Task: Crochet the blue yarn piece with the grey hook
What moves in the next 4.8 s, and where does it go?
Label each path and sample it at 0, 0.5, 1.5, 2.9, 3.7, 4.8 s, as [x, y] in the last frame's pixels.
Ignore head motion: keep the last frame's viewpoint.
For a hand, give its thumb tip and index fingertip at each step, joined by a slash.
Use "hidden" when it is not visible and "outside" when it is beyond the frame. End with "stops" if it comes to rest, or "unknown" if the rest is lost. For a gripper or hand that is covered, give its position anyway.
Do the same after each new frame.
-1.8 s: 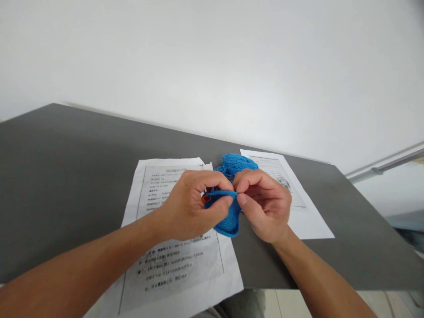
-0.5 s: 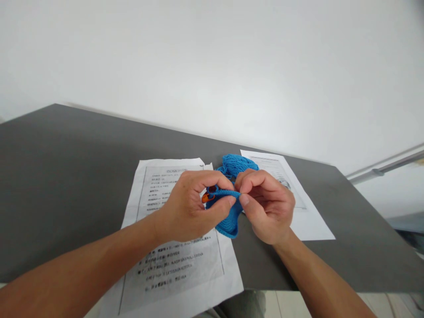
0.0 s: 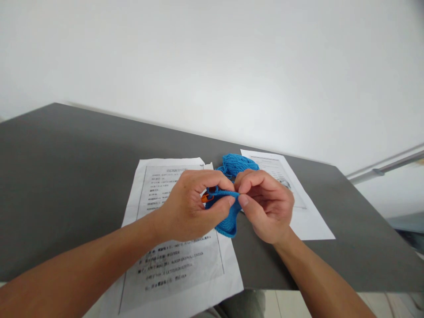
blue crocheted piece: [227, 212] [227, 213] [228, 211] [230, 204] stops
left hand: [226, 195]/[229, 205] [226, 195]/[229, 204] [229, 190]/[231, 204] [222, 185]/[215, 205] [222, 186]/[215, 206] [223, 188]/[220, 207]
right hand: [235, 196]/[241, 200] [234, 195]/[240, 200] [236, 193]/[242, 198] [244, 188]/[248, 195] [240, 191]/[246, 195] [240, 192]/[246, 198]

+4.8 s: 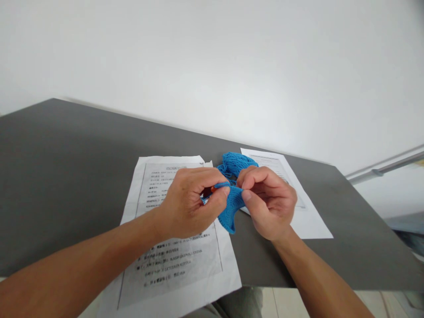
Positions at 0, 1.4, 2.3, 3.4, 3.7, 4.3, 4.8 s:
left hand: [223, 186]/[220, 205] [223, 187]/[220, 206] [223, 188]/[220, 207] [225, 190]/[221, 208] [228, 186]/[215, 206] [226, 181]/[226, 194] [228, 180]/[226, 193]

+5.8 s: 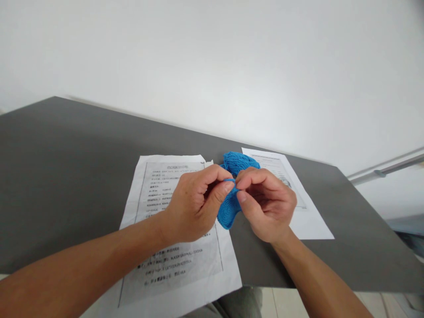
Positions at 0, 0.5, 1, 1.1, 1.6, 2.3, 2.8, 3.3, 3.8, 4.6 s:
blue crocheted piece: [228, 205] [229, 207] [230, 208] [230, 209] [229, 211] [227, 210] [225, 214] [225, 218] [221, 204] [203, 158]
left hand: [232, 181]/[230, 193] [233, 182]/[231, 195] [233, 182]/[230, 198] [231, 182]/[230, 198] [229, 178]/[228, 197] [228, 174]/[223, 197] [229, 176]/[221, 199] [229, 177]/[219, 200] [226, 166]/[214, 188] [200, 135]/[189, 153]
right hand: [236, 193]/[239, 194] [237, 192]/[241, 195] [237, 191]/[241, 196] [236, 191]/[241, 196] [234, 192]/[240, 197] [232, 193]/[237, 196] [229, 195]/[234, 200] [224, 197]/[231, 202] [217, 198]/[224, 189] [235, 168]/[235, 162]

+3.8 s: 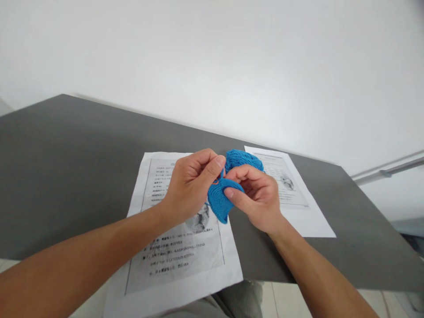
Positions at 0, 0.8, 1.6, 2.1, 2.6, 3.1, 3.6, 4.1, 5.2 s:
blue crocheted piece: [222, 197] [204, 153] [168, 161] [149, 165] [168, 157] [184, 151] [200, 153] [212, 183] [221, 194]
left hand: [227, 160]/[214, 182] [202, 130]/[191, 148] unknown
right hand: [218, 191]/[224, 183] [236, 163]/[235, 159] [250, 284]/[248, 262] [246, 298]/[245, 276] [241, 281]/[236, 255] [199, 301]/[186, 244] [188, 262]/[187, 236] [215, 189]/[221, 175] [223, 184]/[226, 187]

